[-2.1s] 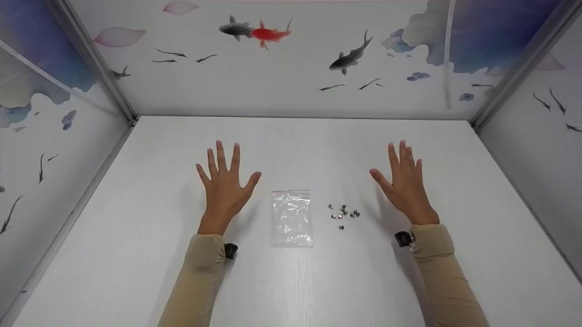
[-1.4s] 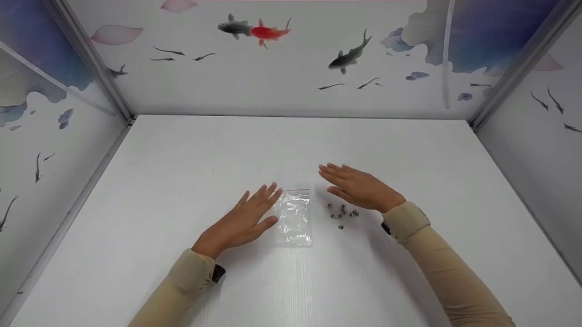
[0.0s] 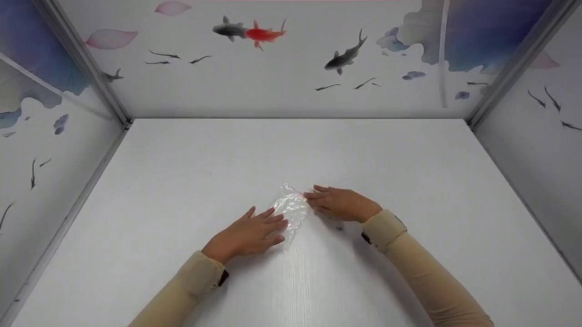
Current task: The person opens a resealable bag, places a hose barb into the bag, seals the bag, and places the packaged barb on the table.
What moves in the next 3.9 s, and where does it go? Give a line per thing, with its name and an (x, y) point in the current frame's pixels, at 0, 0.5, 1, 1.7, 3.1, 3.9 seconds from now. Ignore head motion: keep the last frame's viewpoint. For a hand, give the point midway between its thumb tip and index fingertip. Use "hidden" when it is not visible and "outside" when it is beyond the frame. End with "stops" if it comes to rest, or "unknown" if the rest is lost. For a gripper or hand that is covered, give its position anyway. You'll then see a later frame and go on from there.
clear resealable plastic bag: (286, 213) (283, 204) (283, 198) stops
left hand: (290, 229) (288, 215) (288, 208) (288, 200) (311, 199) (310, 203)
right hand: (316, 206) (319, 210) (317, 214) (319, 208) (318, 194) (316, 193)

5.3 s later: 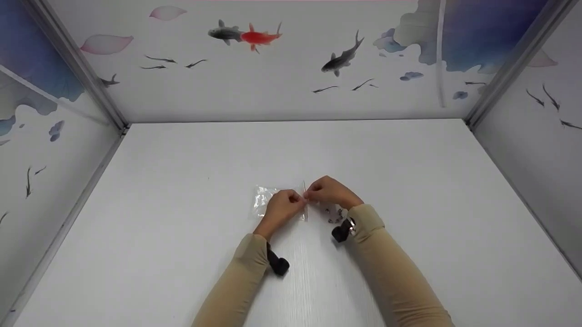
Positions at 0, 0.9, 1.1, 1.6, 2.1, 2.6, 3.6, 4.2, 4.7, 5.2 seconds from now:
clear resealable plastic bag: (280, 202) (279, 203) (279, 203) (279, 203) (287, 203) (291, 202) stops
left hand: (307, 204) (306, 204) (305, 204) (304, 199) (298, 196) (294, 195) (287, 207) (298, 195) (308, 200) (308, 202)
right hand: (309, 198) (311, 199) (311, 200) (312, 198) (315, 199) (317, 200) (321, 203) (316, 200) (316, 200) (321, 202)

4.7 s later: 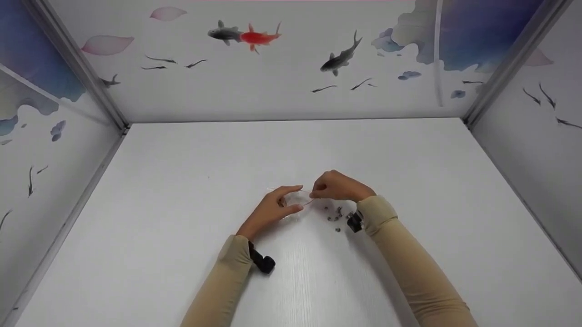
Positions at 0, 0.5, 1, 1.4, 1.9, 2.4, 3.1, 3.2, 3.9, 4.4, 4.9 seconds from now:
small metal hose barb: (339, 209) (339, 209) (339, 209) (339, 209) (338, 209) (338, 209) (335, 204) (334, 202) (321, 197) (310, 196) (298, 201)
right hand: (315, 199) (321, 200) (331, 204) (342, 207) (342, 211) (341, 211) (339, 206) (338, 205) (325, 199) (314, 197) (311, 197)

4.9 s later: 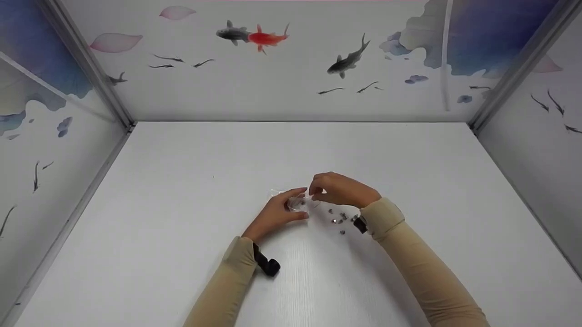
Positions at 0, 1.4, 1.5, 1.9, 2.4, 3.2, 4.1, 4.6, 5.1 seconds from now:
small metal hose barb: (331, 211) (331, 212) (331, 212) (329, 212) (329, 211) (328, 201) (313, 197) (309, 206) (303, 207)
right hand: (316, 199) (334, 214) (334, 214) (333, 213) (333, 212) (332, 203) (318, 199) (314, 199) (320, 201)

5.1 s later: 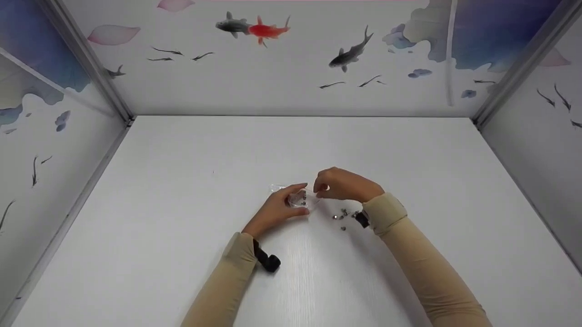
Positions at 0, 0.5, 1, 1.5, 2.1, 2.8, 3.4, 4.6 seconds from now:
small metal hose barb: (344, 210) (344, 210) (344, 210) (344, 210) (343, 209) (339, 203) (330, 194) (313, 193)
right hand: (321, 197) (335, 203) (346, 209) (347, 212) (347, 211) (344, 205) (335, 196) (317, 194)

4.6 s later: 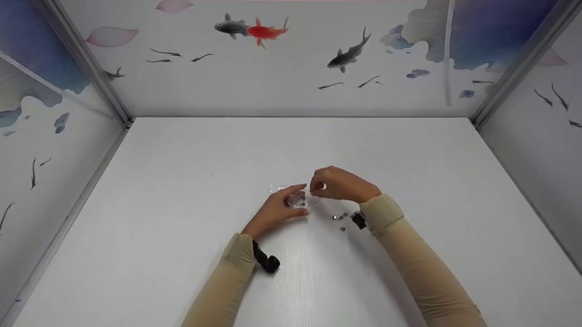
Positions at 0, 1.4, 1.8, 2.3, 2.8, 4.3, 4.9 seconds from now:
small metal hose barb: (312, 193) (304, 206) stops
small metal hose barb: (346, 214) (346, 214) (346, 214) (344, 213) (343, 212) (339, 203) (330, 196)
right hand: (316, 195) (337, 208) (344, 213) (348, 215) (349, 214) (343, 205) (334, 198)

